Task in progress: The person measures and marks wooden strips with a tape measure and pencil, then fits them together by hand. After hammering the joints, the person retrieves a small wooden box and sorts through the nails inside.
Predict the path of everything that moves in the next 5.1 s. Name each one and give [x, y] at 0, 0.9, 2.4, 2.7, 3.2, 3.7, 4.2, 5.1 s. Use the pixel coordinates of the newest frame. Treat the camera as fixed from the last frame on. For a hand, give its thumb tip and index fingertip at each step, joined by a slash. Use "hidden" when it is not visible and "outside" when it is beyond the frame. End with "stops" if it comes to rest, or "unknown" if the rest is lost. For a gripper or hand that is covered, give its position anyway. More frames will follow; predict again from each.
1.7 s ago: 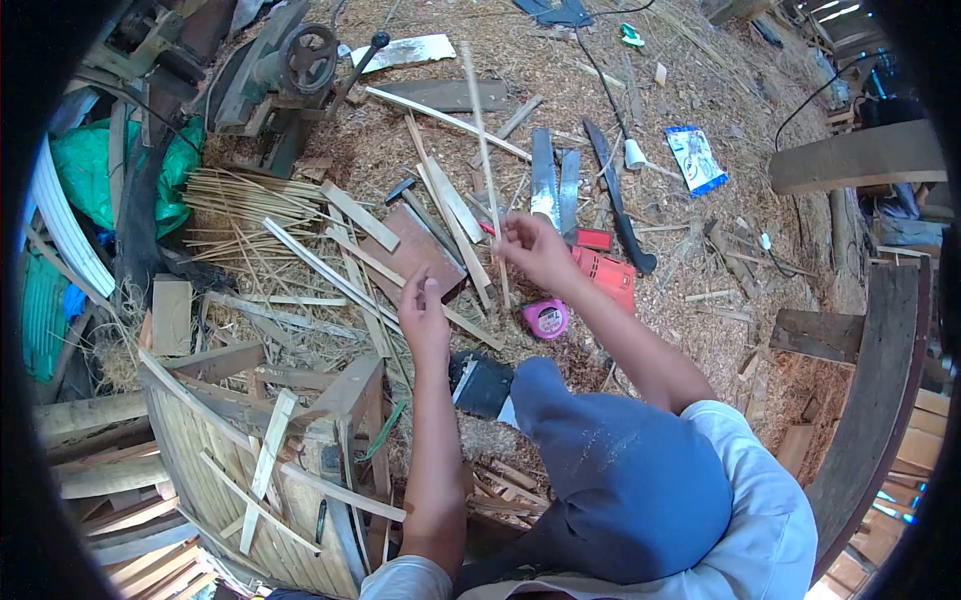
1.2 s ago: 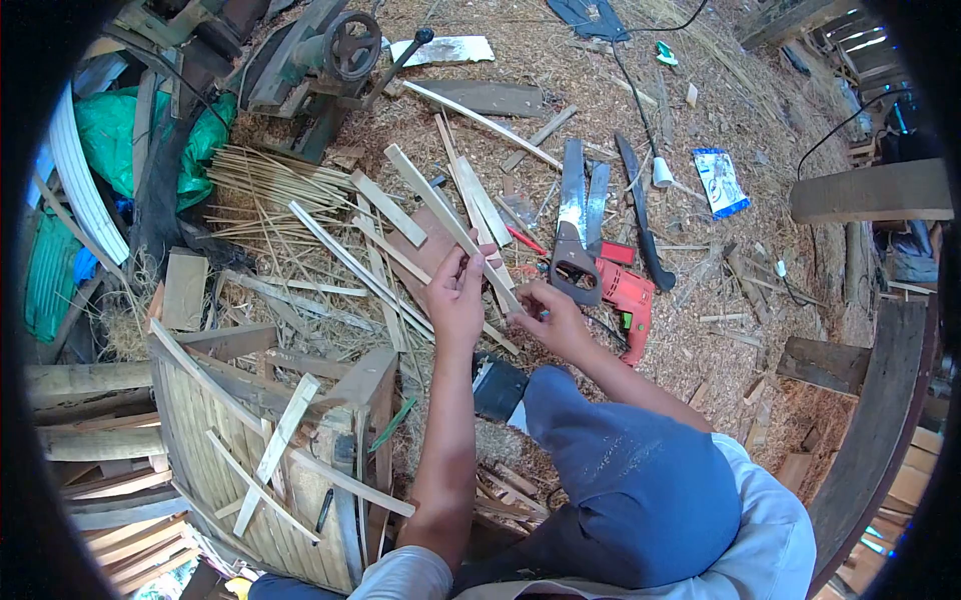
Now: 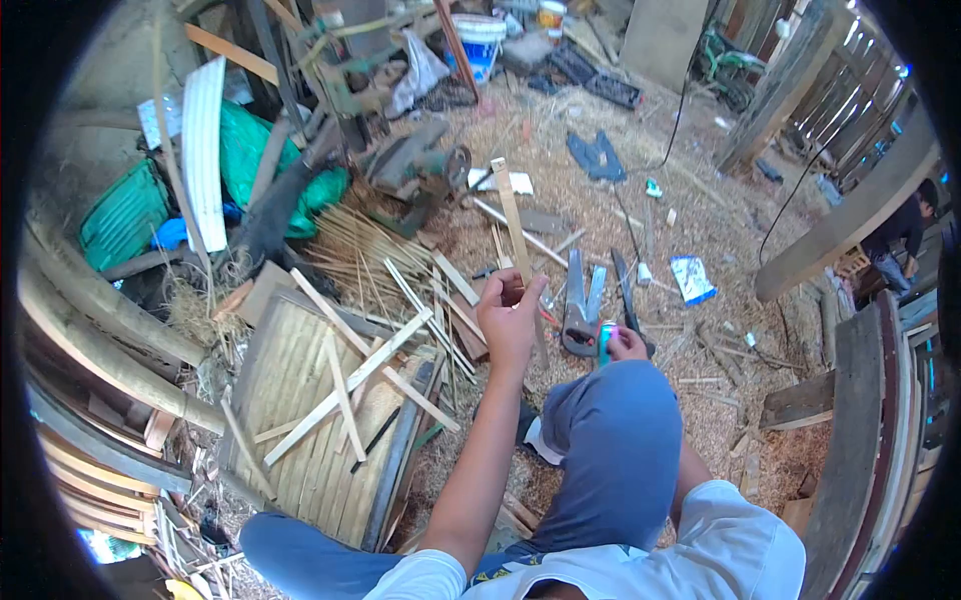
pale wooden strip: [520, 255] [259, 417] [161, 434] [174, 398] [185, 390] [197, 401] [201, 422] [211, 427]
pink and teal tape measure: [610, 342] [276, 488] [370, 540] [349, 541] [349, 537] [350, 540] [366, 523] [368, 529]
left hand: [539, 278]/[526, 274] [261, 392]/[291, 408] [123, 415]/[146, 406] [152, 396]/[179, 383] [168, 393]/[200, 380] [176, 399]/[211, 381] [157, 409]/[179, 378] [153, 412]/[173, 383]
right hand: [609, 334]/[612, 330] [323, 453]/[324, 369] [390, 464]/[412, 480] [372, 453]/[392, 473] [371, 451]/[387, 469] [369, 457]/[386, 475] [376, 459]/[393, 468] [384, 468]/[397, 486]

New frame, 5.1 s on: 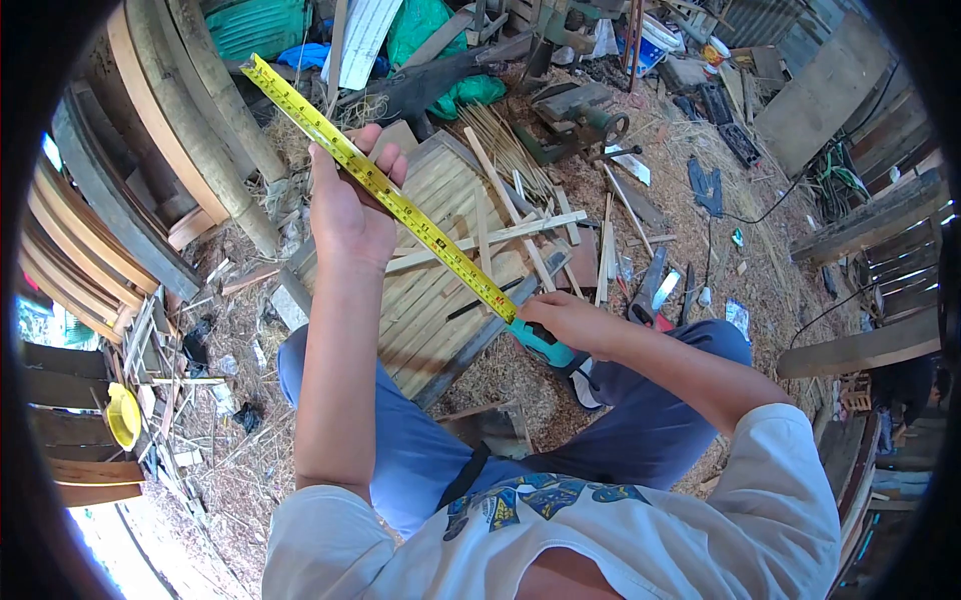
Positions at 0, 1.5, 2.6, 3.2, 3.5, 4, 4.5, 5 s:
pale wooden strip: [375, 195] [388, 194] [459, 221] [588, 142] [630, 249] stops
pink and teal tape measure: [542, 340] [609, 277] [648, 341] stops
long tan wooden strip: hidden hidden [529, 232] [529, 232] [529, 232] [529, 232] [532, 219] [595, 183]
pale wooden strip: hidden hidden [534, 236] [534, 236] [534, 236] [534, 236] [536, 213] [604, 178]
left hand: [313, 147]/[360, 134] [329, 154]/[361, 148] [459, 179]/[458, 178] [517, 192]/[506, 185] [512, 193]/[514, 195] [486, 195]/[487, 198] [482, 196]/[482, 201] [492, 195]/[494, 200]
right hand: [521, 313]/[517, 337] [593, 228]/[582, 254] [618, 302]/[624, 300] [634, 223]/[630, 226] [628, 290]/[637, 289] [544, 274]/[545, 273] [552, 260]/[543, 264] [604, 237]/[603, 233]

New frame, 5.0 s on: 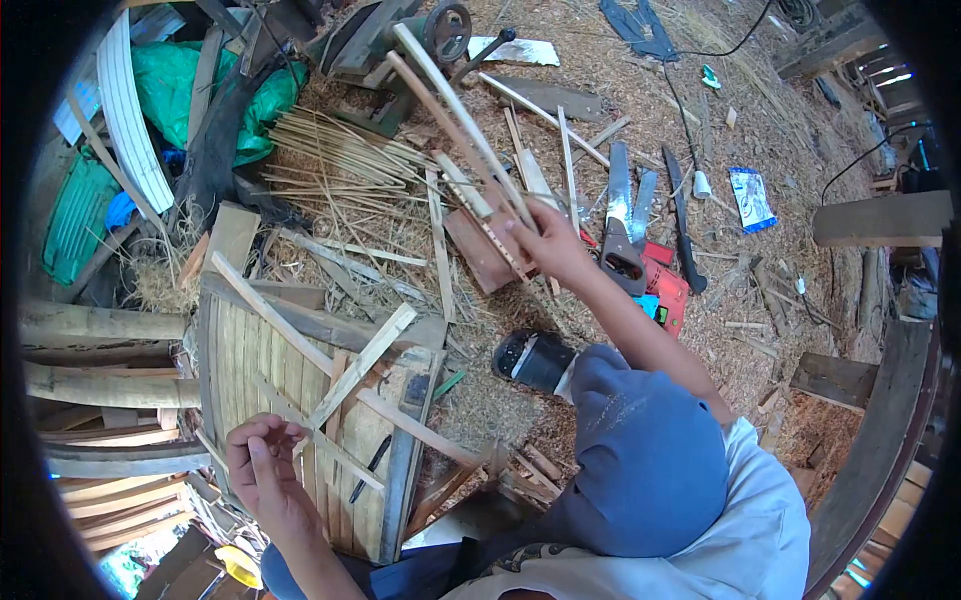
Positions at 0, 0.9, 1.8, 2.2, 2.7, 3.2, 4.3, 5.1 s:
long tan wooden strip: [455, 138] [561, 185] [560, 169] [554, 166] [208, 289] [261, 449] [281, 519] [281, 519]
pale wooden strip: [464, 123] [588, 161] [590, 185] stops
short wooden strip: [212, 453] [212, 453] [212, 453] [212, 453] [212, 453] [212, 453] [195, 525] [199, 532]
short wooden strip with holes: [318, 435] [318, 435] [318, 435] [318, 435] [318, 435] [318, 435] [239, 487] [332, 576]
left hand: [250, 440]/[263, 425] [282, 440]/[287, 430] [324, 436]/[326, 431] [310, 470]/[311, 460] outside/[165, 586] [229, 457]/[217, 453] [191, 525]/[180, 523] [197, 536]/[186, 529]
right hand: [505, 227]/[504, 214] [593, 221]/[599, 206] [571, 235]/[573, 228] [589, 235]/[572, 236] [554, 423]/[513, 354] [365, 500]/[351, 471] [269, 529]/[247, 500] outside/[345, 589]

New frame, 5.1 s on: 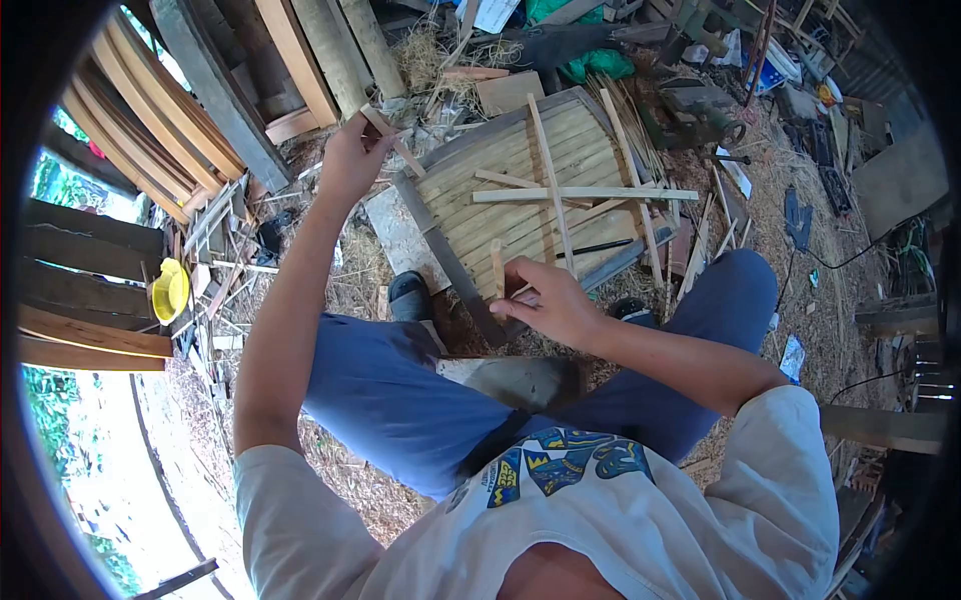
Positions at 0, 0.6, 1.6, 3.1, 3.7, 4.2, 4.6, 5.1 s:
short wooden strip: [393, 141] [399, 137] hidden [400, 141] [406, 139] [419, 148] [415, 151] [398, 148]
short wooden strip with holes: [499, 274] [502, 296] [482, 294] [487, 305] [488, 308] [485, 301] [485, 301] [481, 314]
left hand: [390, 138]/[380, 126] [395, 134]/[378, 95] [476, 275]/[404, 127] [378, 115]/[372, 101] [399, 121]/[378, 98] [461, 259]/[401, 115] [437, 186]/[389, 107] [366, 128]/[358, 114]
right hand: [495, 309]/[509, 288] [495, 325]/[502, 305] [494, 326]/[498, 307] [504, 329]/[505, 311] stops

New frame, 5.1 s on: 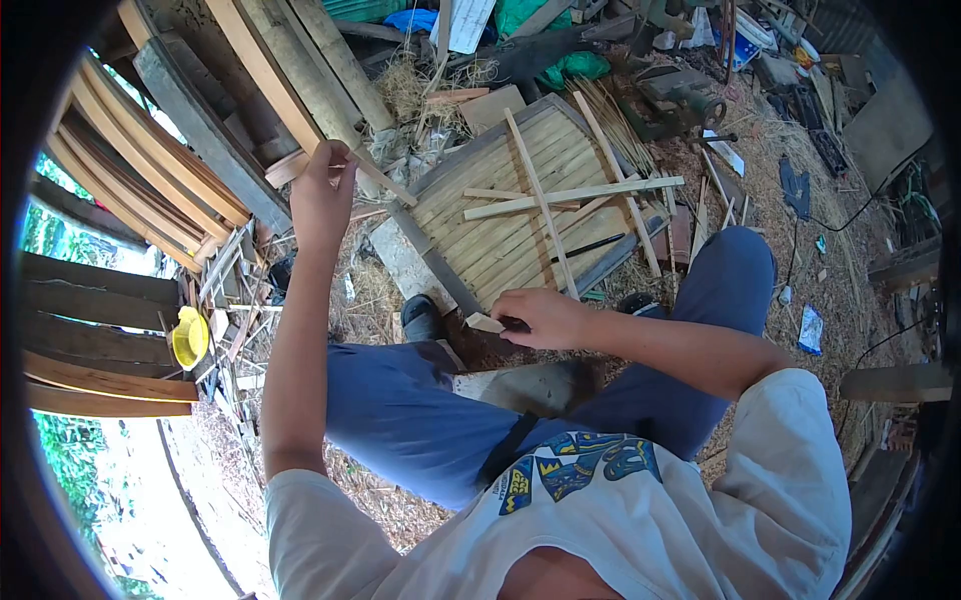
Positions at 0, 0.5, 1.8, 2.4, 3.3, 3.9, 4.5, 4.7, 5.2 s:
short wooden strip with holes: [483, 324] [484, 322] [483, 258] [492, 267] stops
long wooden strip with holes: [622, 181] [622, 181] [622, 181] [622, 181] [622, 181] [617, 172] [677, 136] [699, 122] [615, 145]
wide pale wooden slat: [575, 195] [575, 195] [575, 195] [575, 195] [575, 195] [575, 195] [581, 172] [572, 190] [572, 190]
right hand: [507, 338]/[501, 323] [505, 338]/[500, 322] [503, 311]/[500, 277] [555, 213]/[564, 202] [552, 229]/[555, 226] [630, 213]/[643, 205] [674, 168]/[686, 159] [685, 149]/[686, 141] [618, 159]/[607, 140]

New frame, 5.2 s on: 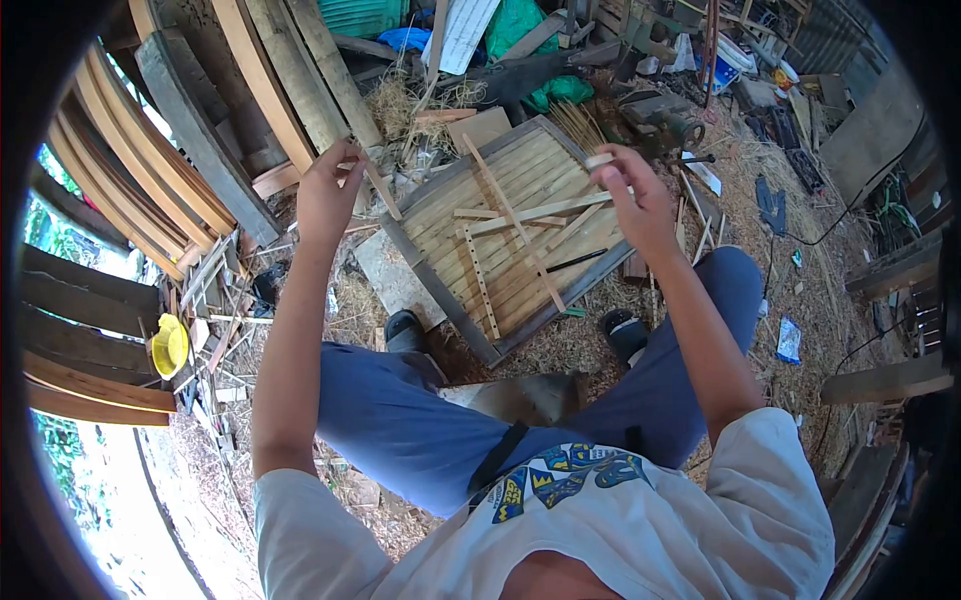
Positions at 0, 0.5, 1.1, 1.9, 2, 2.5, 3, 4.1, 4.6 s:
short wooden strip: [378, 184] [395, 178] [418, 219] [431, 214] [429, 213] [436, 171] stops
long wooden strip with holes: [604, 162] [584, 203] [603, 214] [617, 205] [621, 201] [616, 171] [614, 173] [616, 166] [617, 165]
left hand: [363, 165]/[357, 154] [375, 154]/[369, 141] [406, 181]/[400, 170] [477, 235]/[461, 222] [478, 236]/[461, 222] [486, 217]/[477, 199] [493, 211]/[486, 192] stops
right hand: [606, 175]/[596, 157] [571, 227]/[559, 221] [585, 242]/[576, 238] [589, 227]/[582, 222] [592, 221]/[584, 217] [595, 188]/[580, 175] [585, 188]/[574, 178] stops

